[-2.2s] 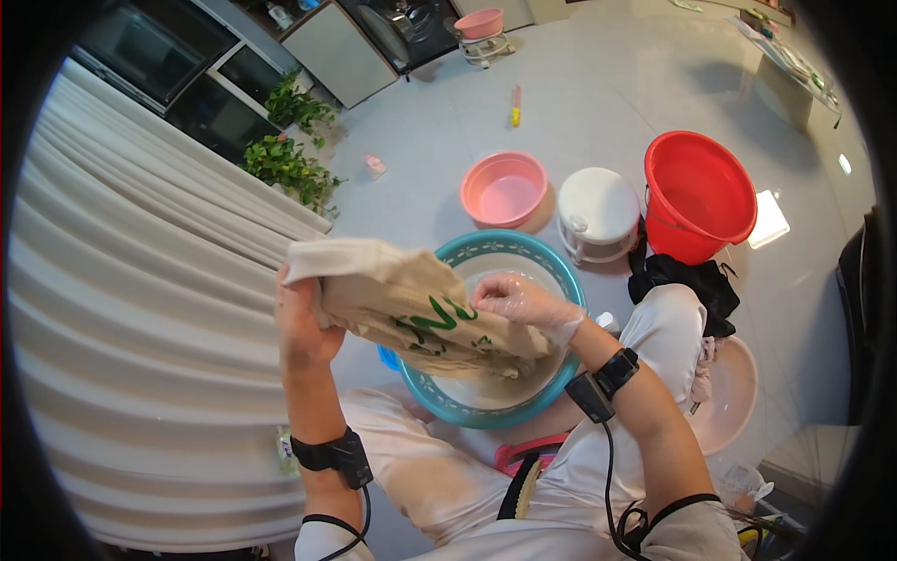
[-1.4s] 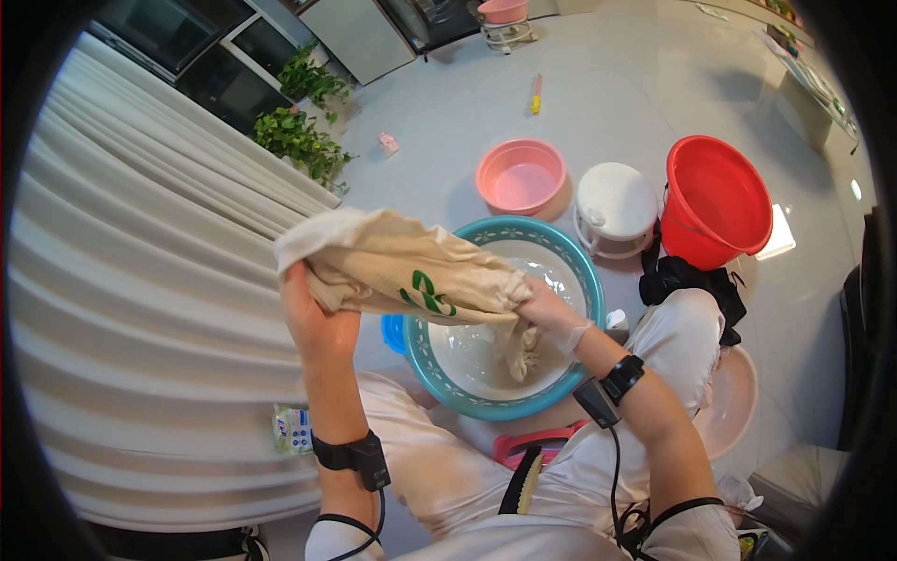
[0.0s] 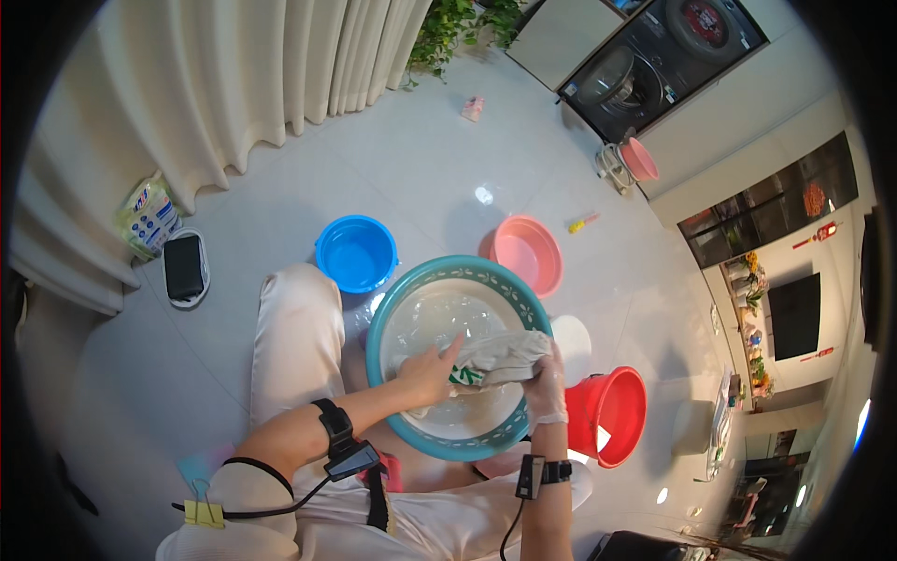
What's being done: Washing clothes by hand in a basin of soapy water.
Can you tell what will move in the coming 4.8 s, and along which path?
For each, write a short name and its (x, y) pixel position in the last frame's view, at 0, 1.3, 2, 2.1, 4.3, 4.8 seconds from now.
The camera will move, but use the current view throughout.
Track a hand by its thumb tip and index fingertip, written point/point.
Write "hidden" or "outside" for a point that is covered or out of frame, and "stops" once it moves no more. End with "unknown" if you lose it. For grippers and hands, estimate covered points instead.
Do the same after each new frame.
cream cloth with green print: (491, 360) (448, 371) (462, 366) (457, 367) (463, 375) (499, 359)
left hand: (450, 397)/(455, 343) (422, 424)/(423, 401) (430, 427)/(432, 401) (427, 427)/(428, 401) (432, 399)/(446, 391) (478, 385)/(489, 366)
right hand: (534, 353)/(538, 330) (450, 381)/(462, 347) (469, 337)/(473, 331) (466, 344)/(470, 335) (471, 389)/(480, 358) (525, 377)/(526, 332)

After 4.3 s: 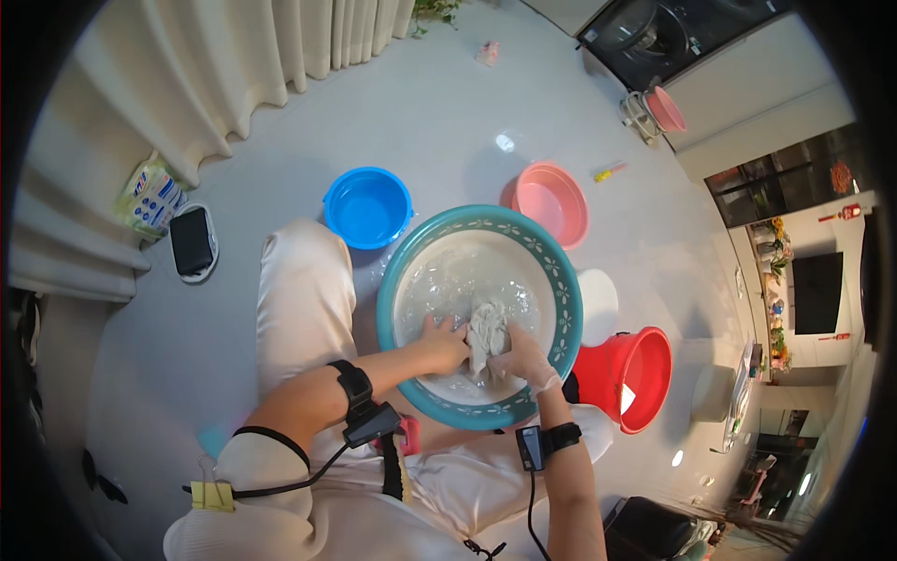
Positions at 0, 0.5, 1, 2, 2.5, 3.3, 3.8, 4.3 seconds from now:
cream cloth with green print: (486, 335) (525, 322) (487, 298) (472, 295) (481, 298) (464, 288) (451, 284) (457, 296)
left hand: (454, 361)/(469, 352) (502, 349)/(514, 328) (492, 293)/(505, 276) (465, 315)/(471, 311) (478, 284)/(498, 301) (465, 275)/(469, 261) (452, 287)/(464, 300) (464, 305)/(472, 309)
right hand: (494, 351)/(505, 317) (552, 344)/(555, 293) (500, 329)/(510, 301) (480, 318)/(492, 308) (510, 327)/(517, 296) (510, 327)/(518, 315) (455, 317)/(463, 302) (490, 316)/(495, 308)

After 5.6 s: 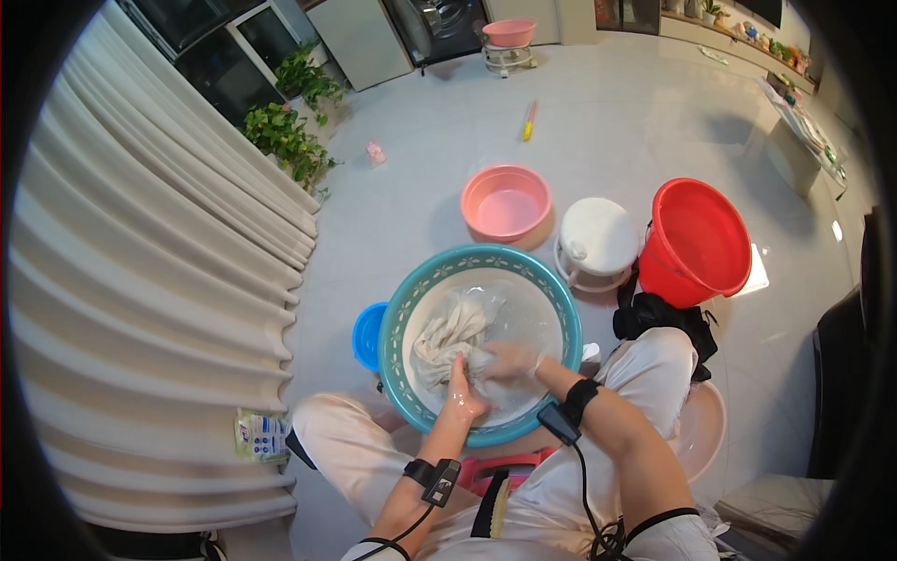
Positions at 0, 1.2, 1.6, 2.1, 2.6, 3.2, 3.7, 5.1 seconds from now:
cream cloth with green print: (451, 341) (460, 363) (460, 368) (471, 345) (476, 331) (488, 352) (475, 367) (450, 365)
left hand: (463, 349)/(485, 356) (449, 383)/(447, 352) (434, 377)/(451, 352) (475, 348)/(492, 351) (461, 354)/(478, 349) (473, 367)/(488, 366) (454, 352)/(477, 348) (421, 324)/(445, 325)
right hand: (481, 370)/(479, 349) (519, 360)/(520, 334) (499, 358)/(489, 348) (489, 361)/(495, 346) (453, 380)/(459, 370) (489, 341)/(475, 322) (442, 406)/(436, 395) (449, 368)/(441, 350)

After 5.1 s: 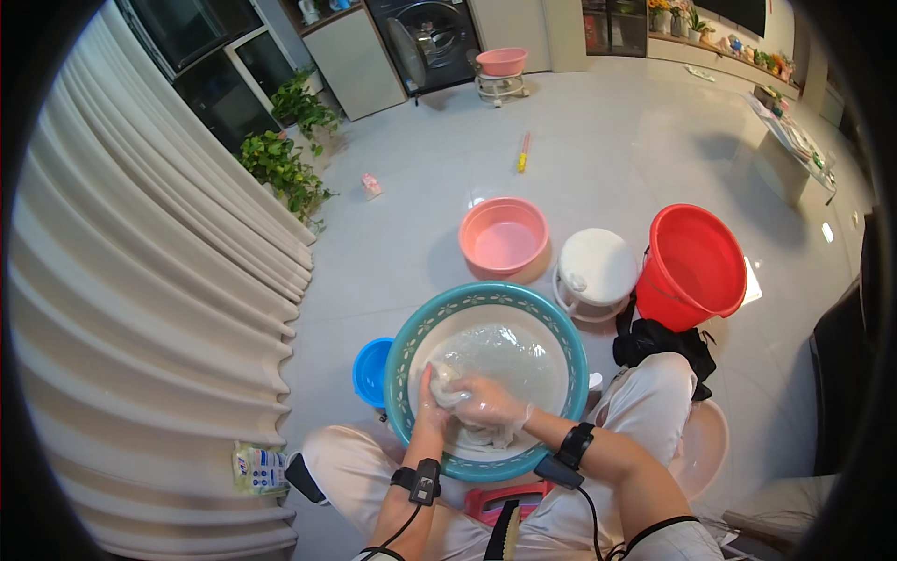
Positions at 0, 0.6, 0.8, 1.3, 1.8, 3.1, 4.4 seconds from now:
cream cloth with green print: (460, 400) (492, 398) (487, 387) (478, 393) (479, 383) (475, 409) (478, 394)
left hand: (430, 359)/(453, 360) (461, 375)/(474, 376) (438, 369)/(446, 371) (433, 373)/(442, 379) (443, 361)/(456, 353) (436, 365)/(465, 366) (445, 371)/(481, 371)
right hand: (460, 403)/(451, 385) (483, 364)/(492, 360) (501, 352)/(514, 351) (501, 374)/(503, 359) (476, 359)/(458, 356) (456, 402)/(455, 385) (455, 412)/(458, 399)

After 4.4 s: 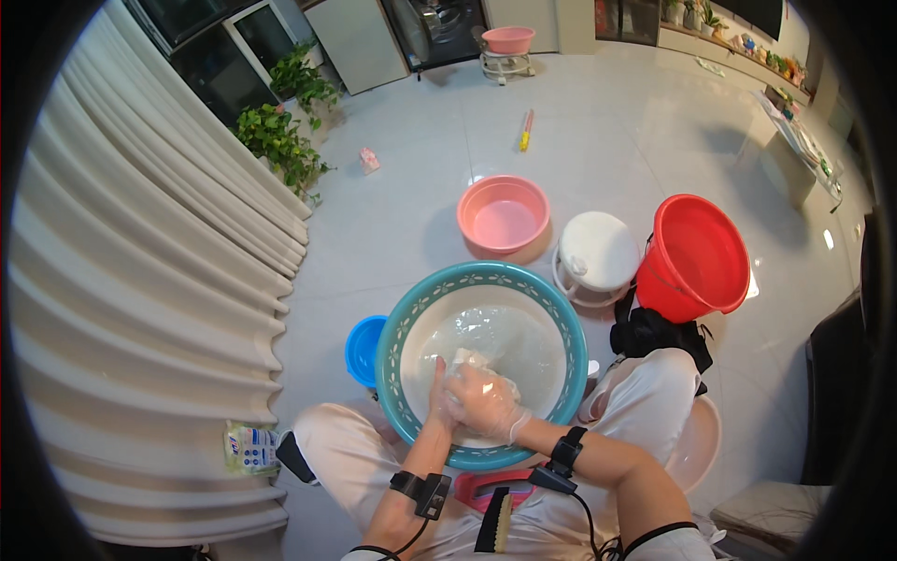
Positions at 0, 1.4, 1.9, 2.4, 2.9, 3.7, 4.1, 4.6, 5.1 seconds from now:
cream cloth with green print: (474, 379) (492, 371) (482, 392) (479, 373) (472, 367) (476, 363) (440, 365) (459, 360) (463, 364)
pale pink basin with wrung cloth: (695, 443) (695, 443) (695, 443) (695, 443) (695, 443) (689, 450) (678, 404) (687, 413) (687, 413)
left hand: (440, 354)/(477, 354) (494, 366)/(467, 335) (466, 347)/(486, 352) (459, 350)/(458, 341) (448, 356)/(439, 339) (434, 369)/(427, 350) (414, 368)/(405, 351) (436, 361)/(430, 345) (437, 366)/(430, 349)
right hand: (449, 397)/(452, 385) (509, 370)/(503, 330) (464, 372)/(472, 356) (538, 337)/(550, 306) (708, 441)/(702, 446) (642, 479)/(648, 475) (636, 450)/(637, 449) (650, 534)/(653, 530) (654, 551)/(656, 548)

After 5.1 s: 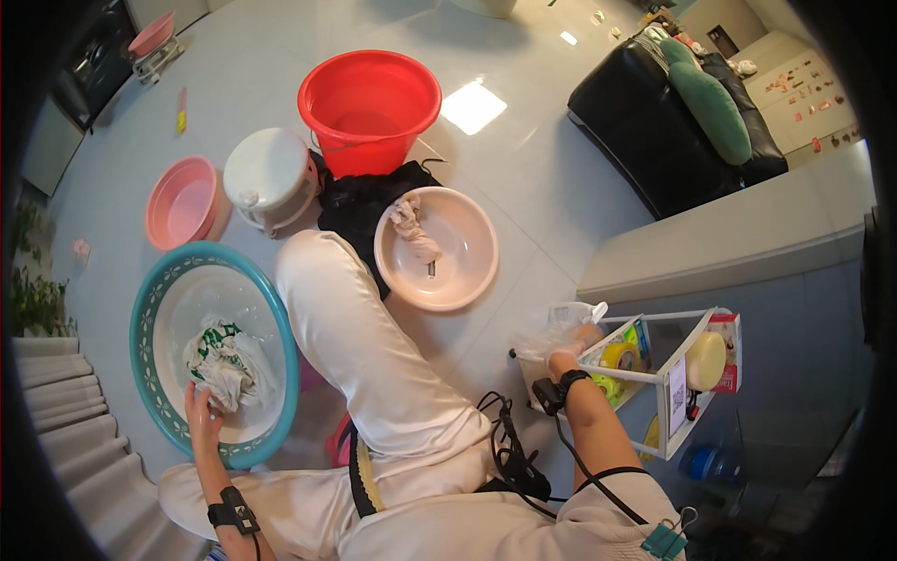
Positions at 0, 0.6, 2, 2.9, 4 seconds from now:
white storage cart: (645, 379) (604, 321) (535, 372) stops
left hand: (206, 385)/(195, 374) (207, 384)/(196, 373) (201, 379)/(193, 374) (220, 362)/(194, 353) (206, 362)/(196, 356)
right hand: (551, 364)/(551, 359) (496, 277)/(498, 268) (228, 346)/(224, 299) (231, 310)/(229, 298) (223, 315)/(225, 300)

